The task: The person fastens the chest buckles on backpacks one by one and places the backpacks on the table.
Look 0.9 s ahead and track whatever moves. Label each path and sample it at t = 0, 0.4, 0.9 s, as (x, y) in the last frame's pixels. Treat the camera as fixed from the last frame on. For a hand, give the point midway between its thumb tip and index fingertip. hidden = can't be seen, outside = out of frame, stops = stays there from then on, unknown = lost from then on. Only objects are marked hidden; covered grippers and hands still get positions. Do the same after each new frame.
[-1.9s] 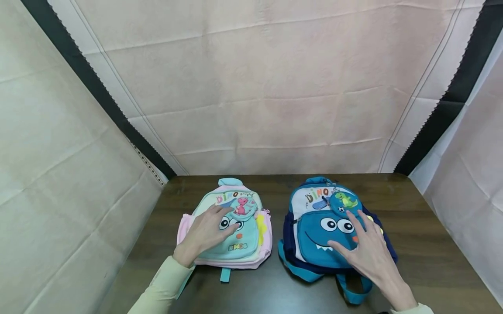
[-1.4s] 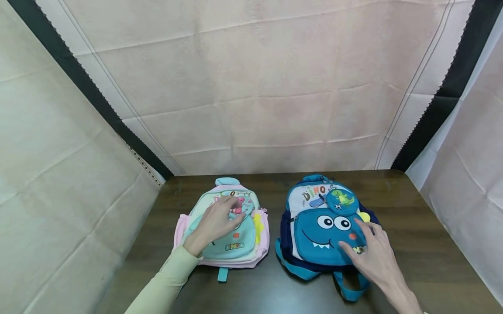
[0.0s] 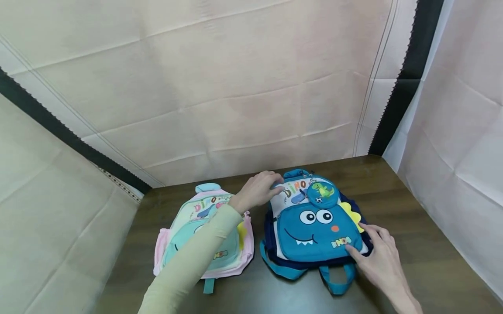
left hand: (283, 186) (297, 182) (305, 175)

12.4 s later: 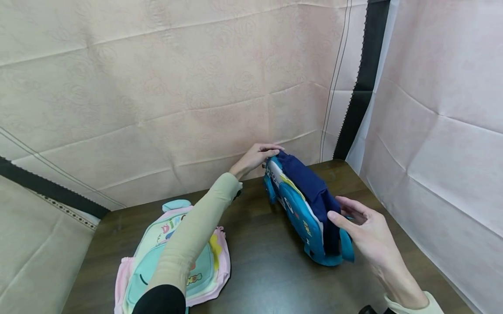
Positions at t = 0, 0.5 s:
left hand: (279, 150) (275, 161)
right hand: (331, 204) (320, 212)

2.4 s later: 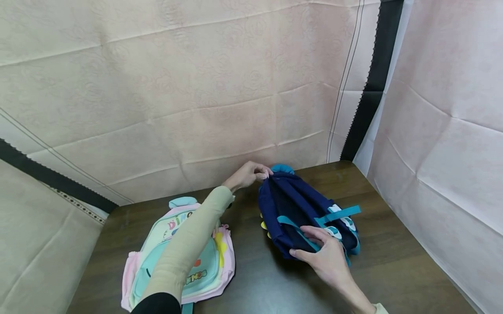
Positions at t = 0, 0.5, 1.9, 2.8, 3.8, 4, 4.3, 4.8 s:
blue dinosaur backpack: (303, 215) (301, 217) (296, 221) (296, 221) (290, 220) stops
left hand: (266, 177) (262, 183) (259, 190) (261, 194) (257, 194) (257, 194) (257, 194) (266, 196)
right hand: (292, 237) (284, 245) (323, 232) (334, 231) (327, 234) (326, 234) (326, 233) (328, 227)

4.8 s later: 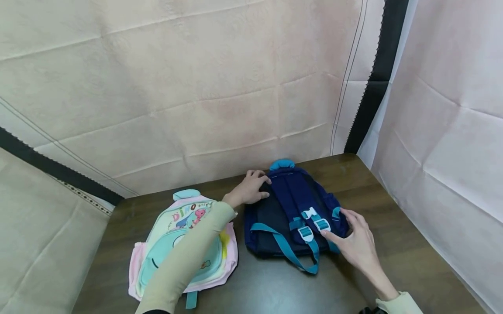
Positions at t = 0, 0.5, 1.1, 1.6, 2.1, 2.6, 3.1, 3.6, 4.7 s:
left hand: (269, 189) (295, 212) (302, 221) (301, 221) (307, 226) (301, 224) (297, 220) (295, 216) (291, 214)
right hand: (330, 220) (314, 211) (304, 212) (306, 213) (308, 211) (307, 210) (305, 212) stops

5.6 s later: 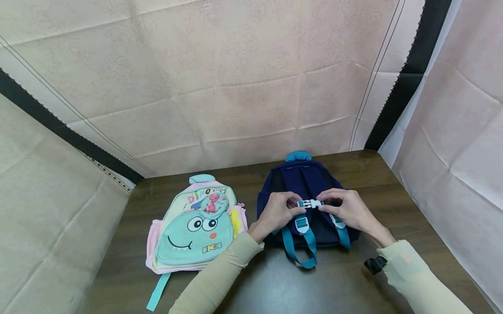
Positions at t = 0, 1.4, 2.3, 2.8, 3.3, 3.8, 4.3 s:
right hand: (317, 204) (317, 205) (315, 207) (314, 207) (313, 208) (311, 211) (309, 214)

